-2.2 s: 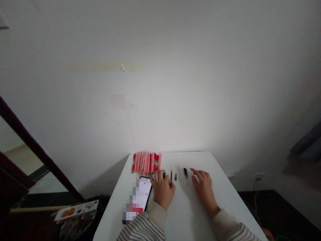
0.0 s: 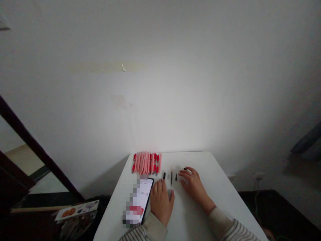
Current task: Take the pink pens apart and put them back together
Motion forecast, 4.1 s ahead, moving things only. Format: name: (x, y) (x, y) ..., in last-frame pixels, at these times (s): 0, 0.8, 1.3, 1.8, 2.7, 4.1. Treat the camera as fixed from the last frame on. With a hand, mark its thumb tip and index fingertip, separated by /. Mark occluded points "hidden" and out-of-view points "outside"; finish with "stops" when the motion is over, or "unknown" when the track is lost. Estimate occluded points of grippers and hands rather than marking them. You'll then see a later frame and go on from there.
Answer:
left hand: (169, 190)/(165, 181) (169, 190)/(166, 181) (170, 187)/(168, 178) (176, 180)/(175, 175) (174, 180)/(176, 179) (177, 183)/(179, 181)
right hand: (183, 180)/(178, 174) (185, 177)/(180, 173) (188, 177)/(186, 176) (188, 177)/(186, 174) (187, 178)/(183, 174) (184, 181)/(183, 179)

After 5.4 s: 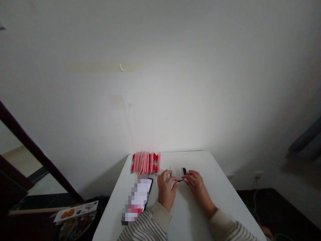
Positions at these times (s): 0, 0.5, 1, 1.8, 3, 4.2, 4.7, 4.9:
pen barrel with black clip: (185, 171) (185, 171) (188, 173) (188, 176) (184, 178) (189, 180) stops
right hand: (185, 179)/(182, 178) (189, 177)/(184, 173) (189, 179)/(183, 177) (188, 177)/(185, 174) (184, 180)/(180, 178) (190, 175)/(189, 172) (186, 178)/(184, 174) (185, 179)/(182, 176)

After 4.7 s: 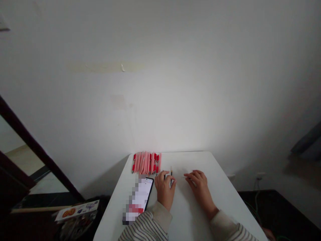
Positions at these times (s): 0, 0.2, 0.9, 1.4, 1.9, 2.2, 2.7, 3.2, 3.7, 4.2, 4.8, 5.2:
thin pen ink refill: (172, 174) (172, 174) (172, 174) (172, 174) (171, 176) (173, 175) (177, 175) (181, 180) (183, 178) (185, 176) stops
left hand: (174, 180)/(174, 180) (173, 180)/(174, 180) (174, 182)/(174, 180) (172, 183)/(172, 180) (170, 182)/(171, 181) (169, 181)/(170, 182) (170, 178)/(172, 178) (175, 180)/(177, 181) (171, 178)/(172, 175) (167, 178)/(168, 177) stops
right hand: (187, 179)/(184, 174) (186, 180)/(183, 176) (187, 181)/(183, 176) (195, 175)/(193, 173) (194, 176)/(193, 173) (194, 176)/(193, 173) (193, 176)/(190, 171) (187, 181)/(183, 177) (188, 179)/(186, 177) stops

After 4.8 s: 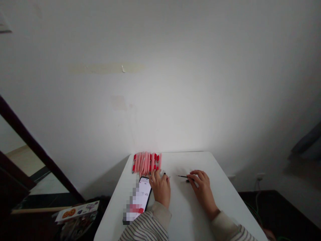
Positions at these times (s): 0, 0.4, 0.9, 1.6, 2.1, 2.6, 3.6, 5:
small metal pen spring: (169, 177) (171, 176) (173, 177) (175, 177) (176, 179) (177, 179) (176, 179) (178, 173)
left hand: (167, 178)/(168, 178) (168, 177)/(170, 178) (170, 177)/(172, 178) (171, 178)/(174, 178) (172, 179)/(175, 179) (174, 180)/(176, 179) (174, 179)/(175, 179) (164, 178)/(165, 175)

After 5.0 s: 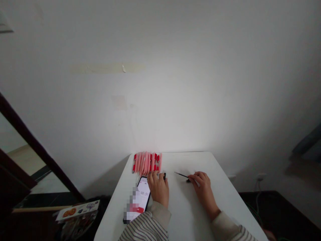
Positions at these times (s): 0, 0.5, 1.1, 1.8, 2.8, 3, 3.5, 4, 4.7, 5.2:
black pen grip section: (165, 176) (166, 175) (168, 174) (168, 174) (171, 176) (173, 177) (177, 180) (177, 180) (176, 178) (174, 177)
left hand: (164, 178)/(165, 175) (163, 177)/(165, 175) (165, 176)/(167, 173) (165, 175)/(167, 173) (166, 177)/(170, 174) (169, 177)/(172, 175) (173, 180)/(175, 179) (174, 180)/(175, 179) (173, 180)/(173, 178) (172, 178)/(172, 177)
right hand: (190, 178)/(188, 177) (190, 179)/(189, 177) (190, 178)/(189, 177) (190, 179)/(188, 177) (189, 179)/(187, 178) (188, 180)/(187, 178) (187, 181)/(185, 179) (187, 180)/(185, 179) (192, 177)/(189, 170) (190, 179)/(187, 177)

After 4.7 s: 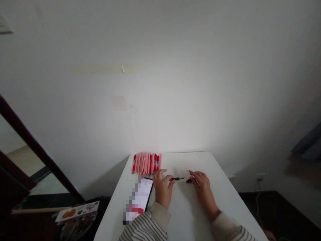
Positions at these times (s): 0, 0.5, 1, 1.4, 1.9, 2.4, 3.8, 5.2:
pen barrel with black clip: (190, 181) (190, 181) (190, 180) (193, 176) (194, 175) (191, 176) (189, 178) (190, 180)
right hand: (192, 178)/(189, 171) (190, 180)/(188, 178) (191, 180)/(188, 178) (196, 176)/(193, 174) (197, 176)/(195, 173) (194, 177)/(191, 175) (191, 179)/(189, 176) (188, 180)/(188, 179)

